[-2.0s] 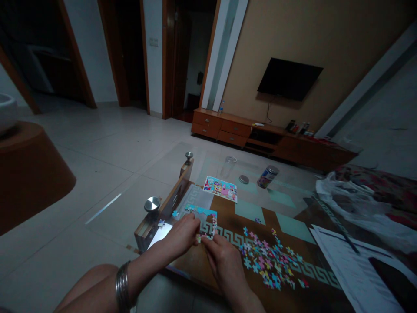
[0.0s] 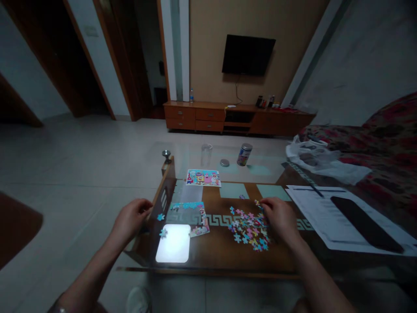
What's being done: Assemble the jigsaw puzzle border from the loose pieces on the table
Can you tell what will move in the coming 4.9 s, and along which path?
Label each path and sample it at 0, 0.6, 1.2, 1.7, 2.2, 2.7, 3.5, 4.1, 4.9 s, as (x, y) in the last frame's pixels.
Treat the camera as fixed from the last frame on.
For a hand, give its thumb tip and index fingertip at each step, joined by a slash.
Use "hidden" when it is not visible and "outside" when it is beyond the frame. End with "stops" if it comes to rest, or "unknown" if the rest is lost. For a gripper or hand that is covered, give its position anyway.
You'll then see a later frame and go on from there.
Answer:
blue puzzle piece: (161, 217) (160, 218) (158, 222) (158, 222) (173, 227) (184, 239) (179, 235) (173, 229) (165, 223)
left hand: (148, 210)/(151, 210) (152, 221)/(160, 216) (147, 222)/(155, 218) (152, 225)/(157, 221) (171, 226)/(172, 225) (182, 233)/(186, 236) (178, 239)/(183, 237) (170, 230)/(175, 231) unknown
right hand: (263, 204)/(259, 204) (255, 204)/(252, 204) (254, 203)/(251, 203) (255, 203)/(251, 204) (254, 203)/(250, 203) (251, 204)/(246, 204) (249, 204)/(244, 204) (256, 204)/(251, 204) (276, 211)/(269, 210)

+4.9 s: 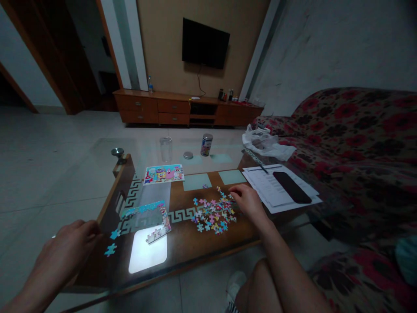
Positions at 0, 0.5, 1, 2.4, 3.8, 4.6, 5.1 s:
white edge puzzle piece: hidden hidden hidden hidden (241, 197) (232, 196) (186, 214)
right hand: (234, 193)/(229, 193) (230, 220)/(224, 222) (228, 222)/(222, 222) (220, 213)/(215, 214) (244, 202)/(240, 197) (232, 197)/(231, 195) (189, 222)/(186, 212)

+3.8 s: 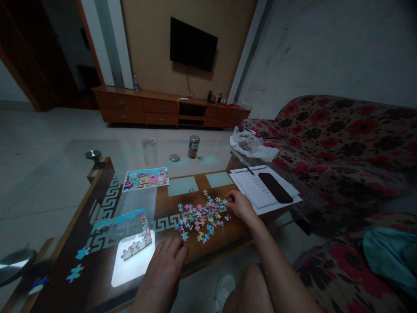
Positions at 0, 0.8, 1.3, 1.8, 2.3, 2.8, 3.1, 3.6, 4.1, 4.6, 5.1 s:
white edge puzzle piece: (228, 199) (218, 199) (169, 222) (117, 245) (119, 255) (114, 257) (116, 258) (118, 254) (117, 255) (117, 256) (118, 259)
left hand: (171, 258)/(188, 253) (175, 248)/(188, 242) (160, 243)/(170, 228) (113, 249)/(119, 242) (111, 264)/(116, 255) (98, 265)/(117, 252) (109, 266)/(111, 257) (99, 265)/(115, 257) (103, 264)/(112, 257) (103, 266)/(111, 257) (104, 267)/(111, 266)
right hand: (231, 204)/(227, 200) (218, 200)/(217, 198) (170, 231)/(168, 220) (157, 232)/(151, 227) (152, 239)/(145, 242) (153, 240)/(146, 243) (152, 239)/(145, 243) (153, 239)/(146, 243) (153, 239)/(145, 244) (153, 239)/(145, 243) (151, 242)/(145, 243)

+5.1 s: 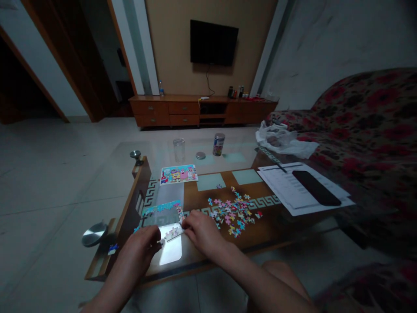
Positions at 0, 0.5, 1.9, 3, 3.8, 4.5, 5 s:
light blue puzzle piece: hidden hidden (203, 210) (207, 238) stops
left hand: (153, 245)/(158, 246) (200, 240)/(209, 242) (206, 258)/(217, 259) (199, 269)/(211, 271) (197, 270)/(207, 272) stops
right hand: (188, 230)/(183, 231) (225, 198)/(220, 198) (205, 212)/(202, 207) (233, 193)/(230, 192) (252, 203)/(244, 199) (244, 202)/(242, 201) (231, 193)/(227, 193)

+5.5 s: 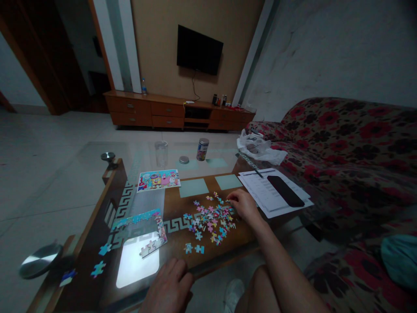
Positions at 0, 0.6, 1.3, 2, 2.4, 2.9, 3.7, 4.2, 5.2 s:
blue puzzle piece: (200, 249) (200, 249) (200, 249) (200, 249) (200, 249) (200, 249) (200, 249) (200, 249) (197, 237)
light blue puzzle piece: (189, 248) (189, 248) (189, 248) (189, 248) (189, 248) (189, 248) (189, 248) (189, 248) (184, 237)
left hand: (176, 292)/(188, 291) (177, 291)/(188, 292) (177, 291)/(189, 290) (175, 292)/(188, 289) (176, 292)/(189, 290) (178, 292)/(189, 291) (180, 291)/(191, 291) (185, 294)/(197, 287) (211, 284)/(207, 255)
right hand: (233, 200)/(227, 200) (227, 212)/(225, 209) (220, 209)/(214, 209) (216, 213)/(209, 213) (214, 218)/(209, 215) (210, 214)/(207, 215) (193, 216)/(193, 218) (199, 232)/(201, 231) (226, 266)/(214, 249)

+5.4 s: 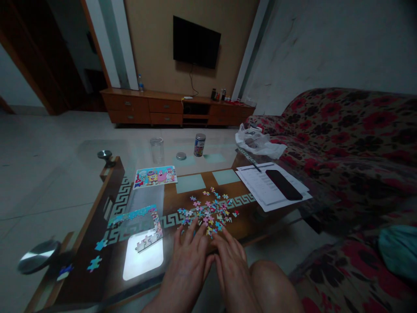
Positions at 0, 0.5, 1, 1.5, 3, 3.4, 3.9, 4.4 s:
left hand: (211, 253)/(212, 239) (214, 254)/(211, 235) (211, 257)/(207, 236) (206, 283)/(205, 263) (69, 245)/(84, 235) (22, 296)/(48, 275) (60, 260)/(78, 249) (71, 242)/(86, 232)
right hand: (221, 256)/(208, 240) (227, 247)/(215, 233) (225, 244)/(214, 233) (218, 238)/(211, 235) (152, 262)/(137, 251) (169, 236)/(160, 230) (186, 190)/(181, 189) (195, 188)/(190, 188)

